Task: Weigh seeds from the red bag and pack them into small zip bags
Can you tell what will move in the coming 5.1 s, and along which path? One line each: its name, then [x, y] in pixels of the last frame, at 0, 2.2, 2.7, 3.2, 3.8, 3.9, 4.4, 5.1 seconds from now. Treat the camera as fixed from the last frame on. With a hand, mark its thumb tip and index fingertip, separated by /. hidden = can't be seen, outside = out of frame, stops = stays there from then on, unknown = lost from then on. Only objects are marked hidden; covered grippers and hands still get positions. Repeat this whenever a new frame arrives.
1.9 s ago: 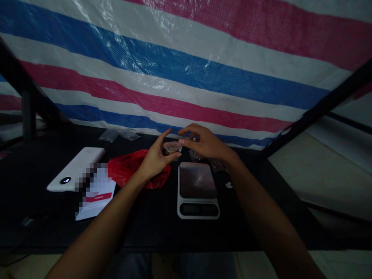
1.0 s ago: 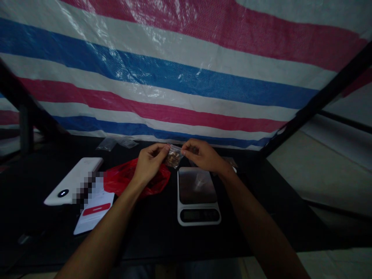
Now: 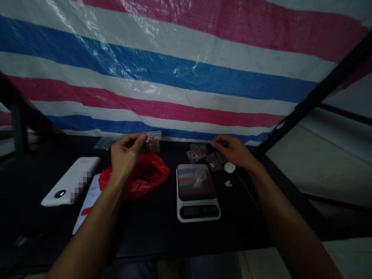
red plastic bag of seeds: [141, 175] [156, 170] [154, 175] [154, 172] [149, 178] stops
small clear zip bag: [152, 142] [178, 154] stops
small clear zip bag: [213, 163] [213, 163] [213, 163] [213, 163] [214, 154] [207, 146] [176, 153] [178, 159]
left hand: [150, 135]/[150, 137] [158, 172]/[166, 168] [159, 188]/[166, 166] [161, 170]/[167, 162] [166, 148]/[171, 147] [172, 145]/[173, 148] [175, 155]/[172, 155] [181, 162]/[176, 165]

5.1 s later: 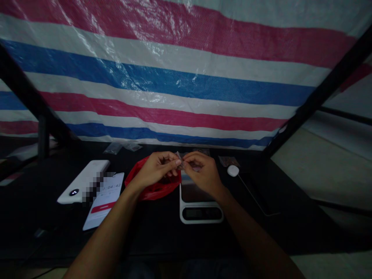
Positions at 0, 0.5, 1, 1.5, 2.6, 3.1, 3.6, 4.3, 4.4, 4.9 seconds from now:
small clear zip bag: [180, 160] [178, 162] [179, 167] [167, 160] [159, 173] [158, 173] [158, 169] [208, 164] stops
small clear zip bag: [198, 160] [198, 160] [198, 160] [198, 160] [198, 160] [198, 160] [200, 160] [217, 142] [213, 143] [195, 150]
left hand: [183, 164]/[179, 167] [178, 158]/[174, 164] [180, 161]/[175, 158] [170, 163]/[171, 158] [159, 175]/[155, 165] [152, 171]/[160, 167] [155, 176]/[165, 165] [214, 150]/[211, 145] [212, 141]/[210, 142] [192, 146]/[189, 148]
right hand: [185, 163]/[183, 166] [181, 166]/[182, 154] [180, 164]/[181, 158] [217, 160]/[213, 159] [231, 175]/[228, 168] [211, 157]/[207, 154] [209, 160]/[208, 156] [225, 146]/[225, 143] [223, 146]/[222, 144] [205, 155]/[202, 150]

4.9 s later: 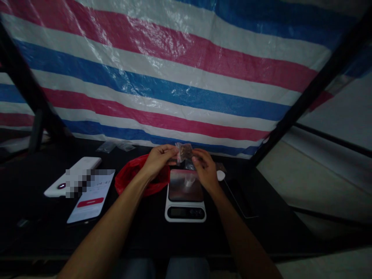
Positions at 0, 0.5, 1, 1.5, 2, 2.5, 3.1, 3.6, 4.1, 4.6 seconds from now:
small clear zip bag: [173, 161] [173, 161] [173, 161] [173, 161] [173, 161] [173, 161] [173, 161] [173, 161] [177, 154] [182, 147]
small clear zip bag: [194, 165] [194, 165] [194, 165] [194, 165] [194, 165] [194, 165] [193, 165] [201, 168] hidden hidden
small clear zip bag: [184, 153] [184, 157] [186, 161] [175, 155] [150, 166] [149, 165] [148, 164] [174, 156] [185, 164] [185, 164]
left hand: [181, 148]/[179, 151] [187, 159]/[188, 160] [182, 158]/[183, 155] [178, 155]/[180, 152] [148, 173]/[145, 166] [142, 170]/[142, 165] [140, 169]/[145, 165] [175, 163]/[176, 156] [188, 160]/[189, 156] [180, 152]/[182, 139]
right hand: [194, 158]/[191, 153] [188, 162]/[185, 165] [192, 162]/[192, 162] [199, 154]/[197, 156] [199, 155]/[199, 156] [200, 155]/[199, 157] [193, 167]/[192, 163] [204, 166]/[199, 164] [206, 162]/[202, 160] [204, 155]/[200, 154]

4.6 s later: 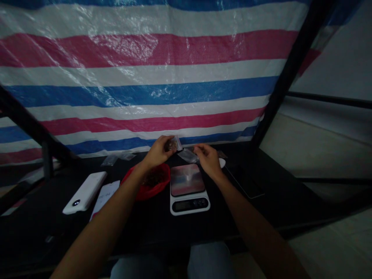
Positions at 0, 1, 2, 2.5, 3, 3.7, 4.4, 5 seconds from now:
small clear zip bag: [174, 144] [178, 162] [148, 157] [143, 171] [143, 172] [177, 152] [175, 159] [175, 159]
small clear zip bag: [218, 155] [218, 155] [218, 155] [218, 155] [218, 155] [209, 149] [198, 141] [180, 152]
left hand: [175, 150]/[174, 137] [178, 160]/[178, 170] [153, 164]/[150, 161] [143, 175]/[143, 170] [140, 174]/[143, 168] [181, 158]/[181, 148] [184, 146]/[184, 147] [181, 155]/[177, 154]
right hand: [196, 147]/[193, 148] [178, 162]/[181, 165] [189, 151]/[191, 156] [188, 152]/[191, 158] [190, 151]/[191, 157] [217, 151]/[215, 146] [204, 142]/[206, 137] [185, 155]/[184, 150]

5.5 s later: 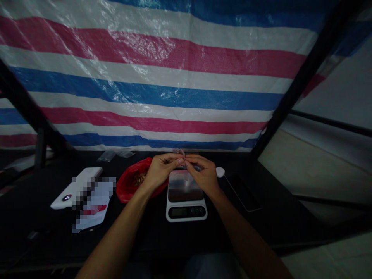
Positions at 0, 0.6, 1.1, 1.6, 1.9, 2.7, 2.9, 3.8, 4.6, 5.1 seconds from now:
red plastic bag of seeds: [137, 180] [137, 180] [137, 180] [137, 180] [137, 180] [137, 180] [137, 180] [137, 180] [147, 182] [140, 187]
small clear zip bag: [183, 157] [180, 158] [183, 164] [182, 163] [172, 156] [140, 171] [142, 171] [178, 152] [178, 157] [178, 157]
left hand: [186, 160]/[185, 158] [186, 162]/[183, 162] [178, 166]/[176, 162] [187, 171]/[185, 154] [173, 158]/[175, 150] [135, 179]/[139, 168] [139, 175]/[139, 172] [179, 161]/[180, 152] [143, 203]/[142, 195] [134, 207]/[131, 212]
right hand: [186, 161]/[183, 161] [186, 164]/[182, 166] [188, 162]/[190, 166] [188, 159]/[186, 162] [208, 153]/[203, 159] [210, 153]/[207, 162] [208, 153]/[206, 163] [204, 155]/[202, 156] [203, 160]/[200, 160] [196, 164]/[189, 160]

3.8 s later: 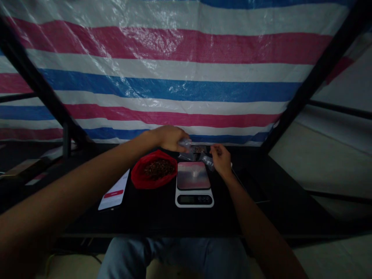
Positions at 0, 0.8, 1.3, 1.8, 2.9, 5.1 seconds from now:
small clear zip bag: [200, 150] [200, 150] hidden hidden hidden [183, 153]
left hand: [187, 152]/[187, 145] [154, 189]/[153, 183] [147, 192]/[144, 195] [159, 178]/[166, 163] [168, 160]/[169, 156] [187, 152]/[186, 157]
right hand: [211, 147]/[210, 149] [210, 153]/[208, 153] [203, 156]/[196, 152] [201, 156]/[198, 158] unknown

